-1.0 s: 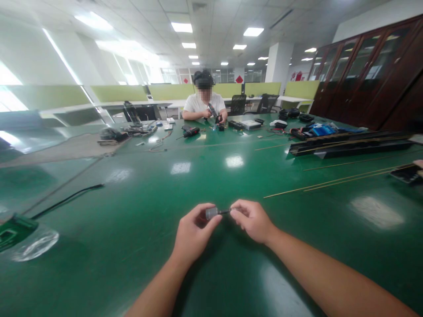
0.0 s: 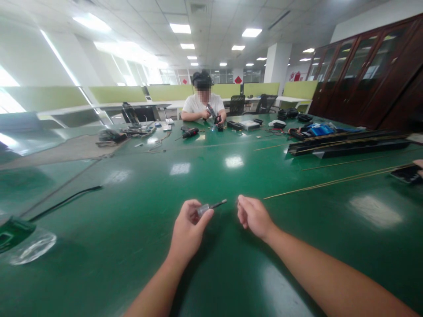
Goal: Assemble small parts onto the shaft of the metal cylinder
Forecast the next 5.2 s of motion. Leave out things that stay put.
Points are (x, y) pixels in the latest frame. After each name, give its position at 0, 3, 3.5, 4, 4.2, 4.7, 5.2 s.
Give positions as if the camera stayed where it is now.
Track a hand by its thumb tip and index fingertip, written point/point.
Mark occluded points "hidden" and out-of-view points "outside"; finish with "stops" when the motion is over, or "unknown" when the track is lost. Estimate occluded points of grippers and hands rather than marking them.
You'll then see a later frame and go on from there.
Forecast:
metal cylinder with shaft: hidden hidden hidden (153, 238) (216, 210) (228, 217) (228, 212)
right hand: (239, 195)/(241, 214) outside (227, 248)/(226, 244) (232, 238)/(243, 240) (233, 236)/(241, 238) (236, 238)/(242, 232) (240, 226)/(241, 217)

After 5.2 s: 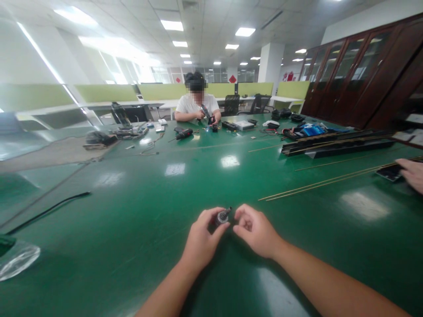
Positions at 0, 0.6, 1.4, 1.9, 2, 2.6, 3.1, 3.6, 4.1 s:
left hand: (226, 223)/(224, 212) (226, 222)/(226, 210) (229, 225)/(231, 219) (230, 224)/(231, 218) (229, 223)/(231, 217) (227, 221)/(228, 215) (228, 221)/(229, 216) (226, 219)/(227, 215) (223, 216)/(224, 213)
right hand: (235, 230)/(236, 221) (238, 226)/(236, 207) (236, 227)/(231, 220) (234, 224)/(231, 224) (234, 223)/(231, 223) (235, 222)/(233, 222) (234, 224)/(234, 222) (235, 223)/(235, 220) (237, 217)/(238, 219)

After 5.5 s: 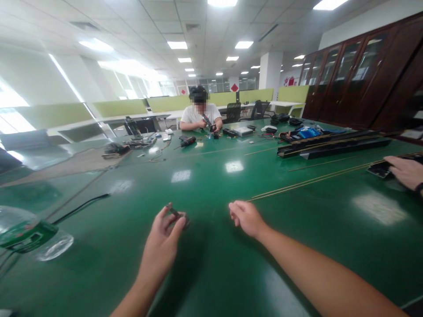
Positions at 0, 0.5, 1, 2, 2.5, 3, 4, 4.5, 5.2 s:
metal cylinder with shaft: hidden hidden hidden hidden hidden (143, 253) (217, 216) (217, 220) (218, 222)
right hand: (229, 205)/(232, 217) (227, 209)/(231, 222) (223, 221)/(226, 225) (220, 237)/(221, 236) (220, 238)/(221, 237) (221, 238)/(222, 237) (227, 225)/(223, 215) (225, 223)/(225, 221) (226, 221)/(226, 223)

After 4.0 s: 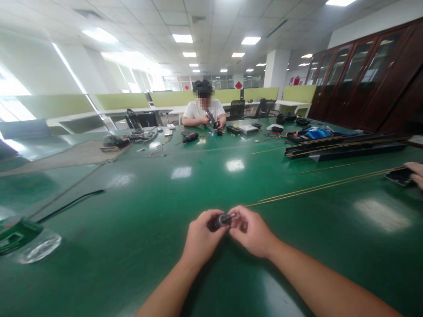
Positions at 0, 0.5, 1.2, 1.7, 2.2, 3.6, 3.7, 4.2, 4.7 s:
right hand: (232, 231)/(227, 219) (229, 228)/(229, 226) (231, 227)/(230, 228) (232, 226)/(231, 226) (232, 225)/(232, 225) (233, 224)/(233, 222) (233, 224)/(232, 222) (232, 223)/(233, 221) (236, 213)/(238, 220)

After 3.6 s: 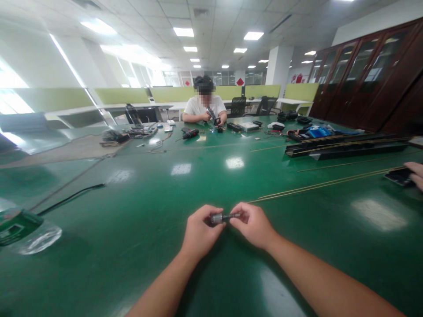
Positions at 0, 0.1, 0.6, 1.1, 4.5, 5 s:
right hand: (232, 220)/(231, 218) (231, 220)/(231, 218) (231, 219)/(232, 217) (235, 210)/(237, 216) (221, 236)/(229, 239) (221, 238)/(229, 240)

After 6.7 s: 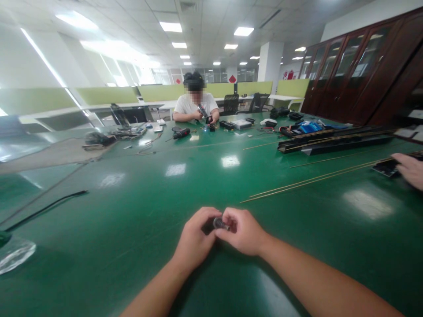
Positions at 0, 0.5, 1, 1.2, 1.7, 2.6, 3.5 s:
metal cylinder with shaft: (217, 224) (217, 222) (216, 219) (216, 218) (214, 216) stops
left hand: (216, 228)/(222, 219) (222, 226)/(228, 212) (221, 223)/(221, 214) (220, 222)/(222, 212) (219, 218)/(220, 212) stops
right hand: (217, 234)/(227, 230) (220, 223)/(226, 226) stops

